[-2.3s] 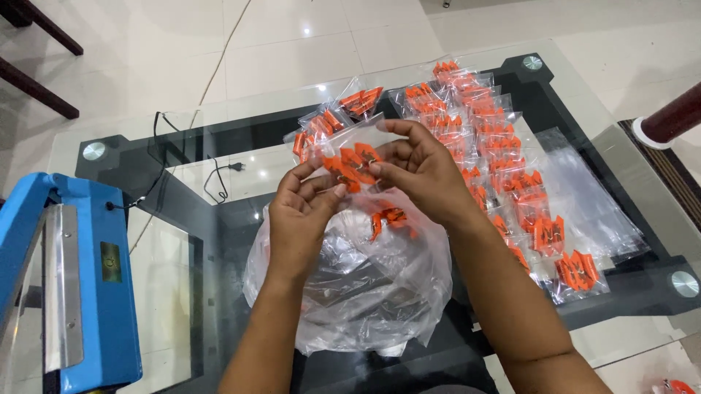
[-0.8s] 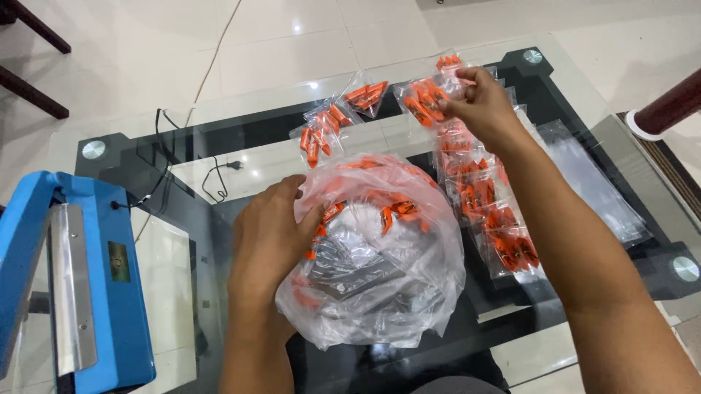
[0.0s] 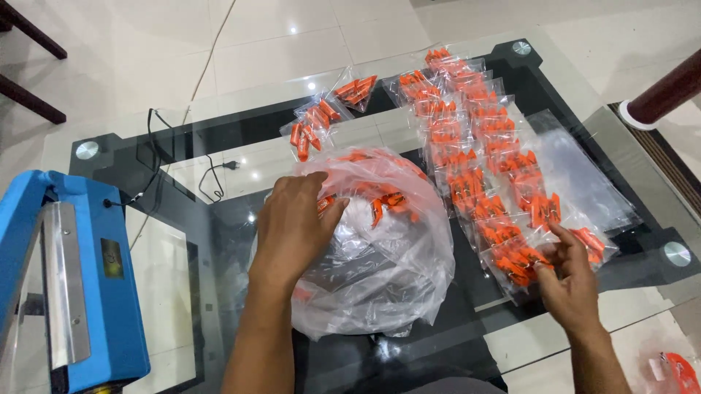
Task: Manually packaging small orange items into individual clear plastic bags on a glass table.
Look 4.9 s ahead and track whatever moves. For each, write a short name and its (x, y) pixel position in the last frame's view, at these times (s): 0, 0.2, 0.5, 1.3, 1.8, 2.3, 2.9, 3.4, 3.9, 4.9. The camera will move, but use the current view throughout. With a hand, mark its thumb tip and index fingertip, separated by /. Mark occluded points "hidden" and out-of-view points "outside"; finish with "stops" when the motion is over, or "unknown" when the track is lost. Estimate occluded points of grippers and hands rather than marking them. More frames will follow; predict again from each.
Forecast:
left hand: (343, 202)/(323, 177) (344, 204)/(325, 176) (342, 201)/(323, 177) (338, 201)/(319, 174) (336, 198)/(317, 173) (338, 200)/(318, 174) (331, 214)/(327, 206) (316, 212)/(316, 195) (308, 211)/(312, 202) (310, 216)/(314, 206)
right hand: (541, 265)/(552, 226) (533, 265)/(548, 227) (511, 267)/(525, 233) (486, 286)/(529, 211) (492, 273)/(535, 212) (490, 270)/(537, 208) (384, 254)/(376, 235) (353, 238)/(343, 222) (349, 232)/(334, 214) (355, 227)/(350, 223)

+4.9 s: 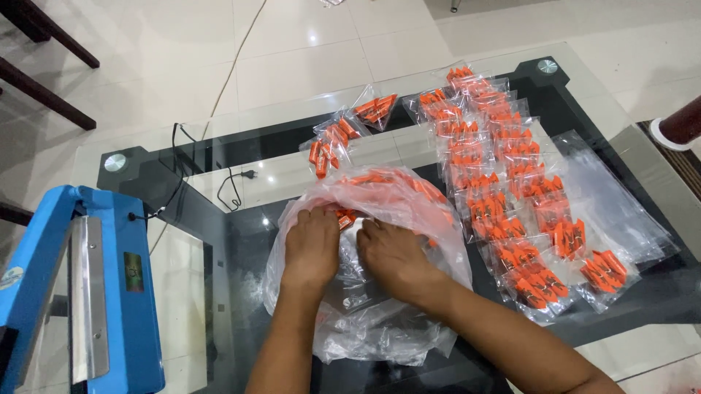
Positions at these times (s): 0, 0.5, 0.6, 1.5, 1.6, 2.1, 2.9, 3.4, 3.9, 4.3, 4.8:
small clear plastic bag: hidden hidden hidden hidden hidden hidden (605, 193) (606, 195) (594, 145) (440, 184) (407, 173)
left hand: (325, 235)/(329, 225) (328, 236)/(333, 222) (331, 240)/(334, 231) (310, 234)/(315, 223) (310, 236)/(315, 224) (313, 234)/(314, 236) (326, 235)/(319, 236) (325, 236)/(317, 238) (360, 240)/(351, 206) (363, 211)/(370, 196) (339, 198)/(342, 193)
right hand: (369, 247)/(364, 242) (381, 250)/(374, 245) (382, 248)/(377, 241) (386, 243)/(380, 225) (405, 229)/(399, 215) (635, 175)/(658, 165) (613, 208)/(640, 206) (634, 195)/(639, 197) (646, 141)/(641, 123) (512, 164)/(510, 159) (478, 179)/(474, 138)

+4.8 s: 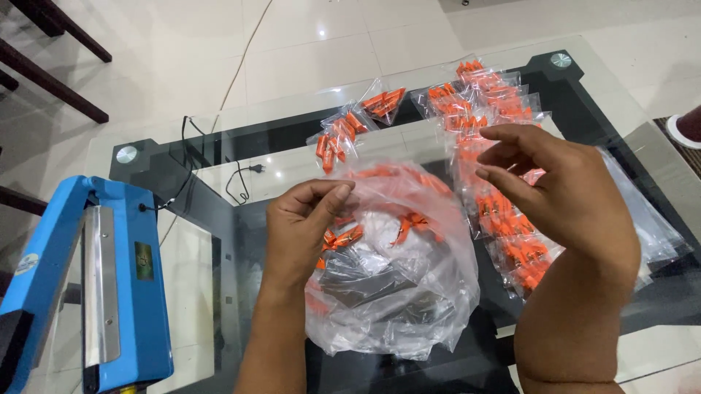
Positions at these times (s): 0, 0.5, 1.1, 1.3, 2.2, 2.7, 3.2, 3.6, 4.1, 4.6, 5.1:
small clear plastic bag: (414, 166) (390, 144) (360, 184) (365, 186) (362, 174) (368, 174) (355, 157) (329, 210) (332, 202) (309, 204) (276, 202)
left hand: (345, 190)/(349, 185) (310, 174)/(287, 149) (370, 202)/(371, 195) (363, 203)/(368, 198) (338, 188)/(341, 189) (368, 193)/(366, 190) (342, 182)/(338, 191) (279, 164)/(310, 163) (284, 169)/(312, 166) (267, 171)/(282, 168) (221, 177)/(242, 169)
right hand: (487, 173)/(484, 131) (463, 136)/(465, 140) (382, 203)/(399, 213) (376, 202)/(394, 215) (364, 212)/(354, 190) (372, 209)/(361, 187) (362, 208)/(350, 157) (345, 286)/(315, 227) (355, 288)/(345, 243) (351, 285)/(329, 240) (363, 250)/(353, 248)

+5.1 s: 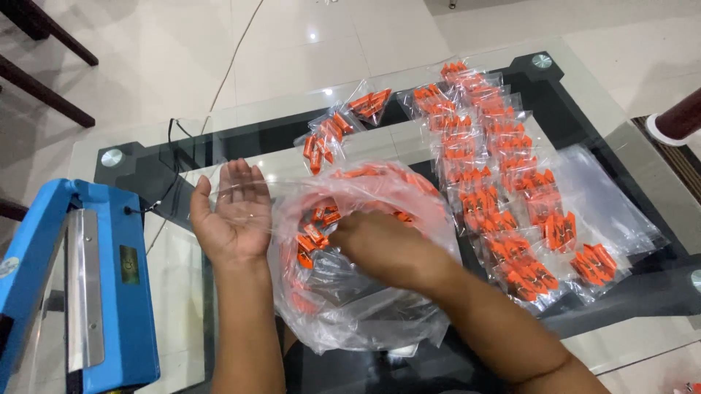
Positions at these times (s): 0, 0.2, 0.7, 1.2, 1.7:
small clear plastic bag: (263, 202) (263, 202) (261, 202) (282, 196) (305, 197)
small bunch of orange clips: hidden hidden (330, 228) (342, 203) (331, 194)
left hand: (206, 179)/(227, 170) (209, 178)/(230, 170) (210, 179)/(232, 172) (231, 181)/(253, 175) (263, 179)/(279, 174)
right hand: (350, 249)/(340, 247) (344, 247)/(339, 239) (344, 243)/(340, 233) (354, 211)/(348, 191) (341, 203)/(346, 196)

